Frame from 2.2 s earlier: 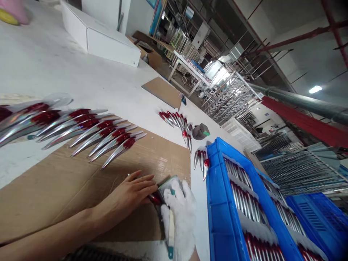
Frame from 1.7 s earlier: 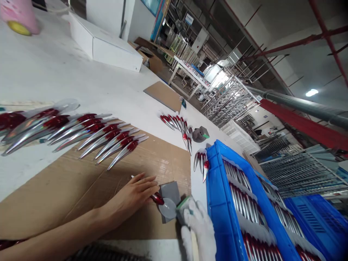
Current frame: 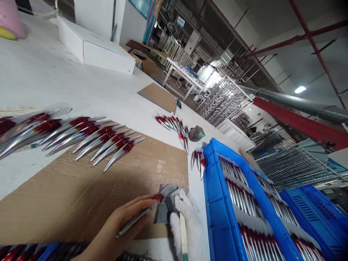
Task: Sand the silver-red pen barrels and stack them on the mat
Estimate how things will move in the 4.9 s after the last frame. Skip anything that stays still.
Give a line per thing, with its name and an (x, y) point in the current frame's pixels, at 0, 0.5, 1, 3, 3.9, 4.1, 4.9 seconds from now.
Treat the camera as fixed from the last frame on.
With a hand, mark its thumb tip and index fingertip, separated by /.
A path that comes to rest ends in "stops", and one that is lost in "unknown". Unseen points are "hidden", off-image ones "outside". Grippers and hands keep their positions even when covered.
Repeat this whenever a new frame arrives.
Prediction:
silver-red pen barrel: (147, 209) (147, 210) (147, 209) (142, 212) (139, 217) (139, 217) (141, 213)
gray-green sanding block: (173, 201) (165, 180) (166, 163) (193, 197) stops
cream and teal utility knife: (183, 232) (174, 208) (171, 185) (193, 236) (185, 221) (186, 220) (210, 225)
left hand: (144, 219)/(156, 203) (144, 219)/(157, 207) (143, 219)/(158, 207) (146, 211)/(153, 207) (144, 221)/(153, 210) (144, 220)/(154, 211) (146, 216)/(153, 209)
right hand: (182, 209)/(183, 191) (169, 193)/(165, 185) (166, 176)/(164, 171) (174, 210)/(180, 202) (168, 205)/(173, 196) (169, 205)/(174, 196) (191, 206)/(190, 196)

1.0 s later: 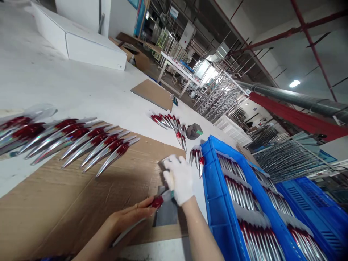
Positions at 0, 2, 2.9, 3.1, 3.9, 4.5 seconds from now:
silver-red pen barrel: (146, 214) (141, 218) (137, 223) (138, 223) (139, 220) (141, 215)
gray-green sanding block: (165, 165) (193, 198) (193, 198) (193, 198) (192, 196) (188, 190)
cream and teal utility knife: (171, 187) (195, 237) (186, 223) (187, 221) (211, 225) (193, 197)
left hand: (143, 224)/(158, 211) (145, 216)/(153, 211) (143, 227)/(153, 215) (144, 226)/(154, 216) (145, 222)/(152, 214) (146, 213)/(151, 208)
right hand: (165, 178)/(163, 173) (175, 212)/(180, 203) (168, 207)/(173, 198) (169, 207)/(174, 198) (192, 208)/(190, 196) (189, 200)/(192, 180)

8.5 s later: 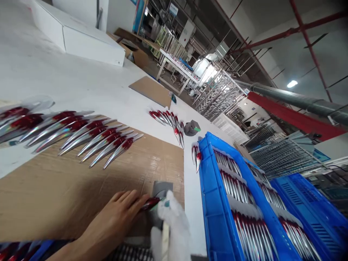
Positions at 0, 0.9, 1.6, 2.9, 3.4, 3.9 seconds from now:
silver-red pen barrel: (145, 207) (146, 207) (147, 194) (145, 193) (148, 208) (139, 218)
gray-green sanding block: (163, 203) (176, 199) hidden (158, 182) (160, 188) (163, 195)
cream and teal utility knife: (165, 236) (181, 224) hidden (168, 202) (171, 211) (175, 220)
left hand: (136, 208)/(150, 199) (139, 211)/(150, 203) (143, 191)/(153, 192) (142, 190)/(153, 188) (146, 206)/(160, 201) (142, 222)/(156, 214)
right hand: (169, 202)/(172, 194) (157, 216)/(164, 202) unknown

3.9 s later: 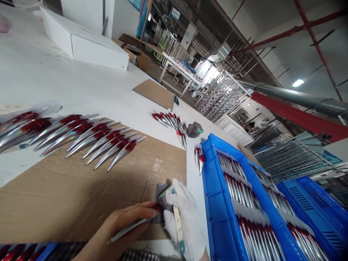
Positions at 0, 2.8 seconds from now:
gray-green sanding block: (165, 196) (186, 182)
cream and teal utility knife: (178, 223) (195, 198)
right hand: (172, 207)/(169, 195) (179, 189)/(178, 179)

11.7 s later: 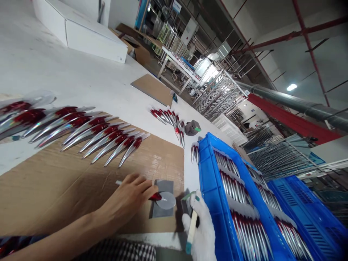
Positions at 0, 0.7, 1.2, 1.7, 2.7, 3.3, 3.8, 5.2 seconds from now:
silver-red pen barrel: (149, 194) (147, 193) (149, 193) (150, 200) hidden (141, 217) (141, 202) (142, 195)
gray-green sanding block: (189, 202) (161, 185) (171, 194) (199, 208) (176, 184) (158, 171) (157, 208) (196, 195)
cream and teal utility knife: (192, 225) (163, 212) (178, 219) (207, 231) (184, 204) (161, 189) (160, 238) (184, 211)
left hand: (144, 194)/(155, 195) (142, 186)/(152, 188) (143, 186)/(151, 188) (144, 198)/(158, 191) unknown
right hand: (192, 217)/(194, 201) (165, 207)/(162, 192) (166, 202)/(160, 190) (201, 222)/(203, 208) (174, 196)/(167, 186) (163, 183)/(159, 176) (159, 209)/(157, 199) (166, 195)/(168, 190)

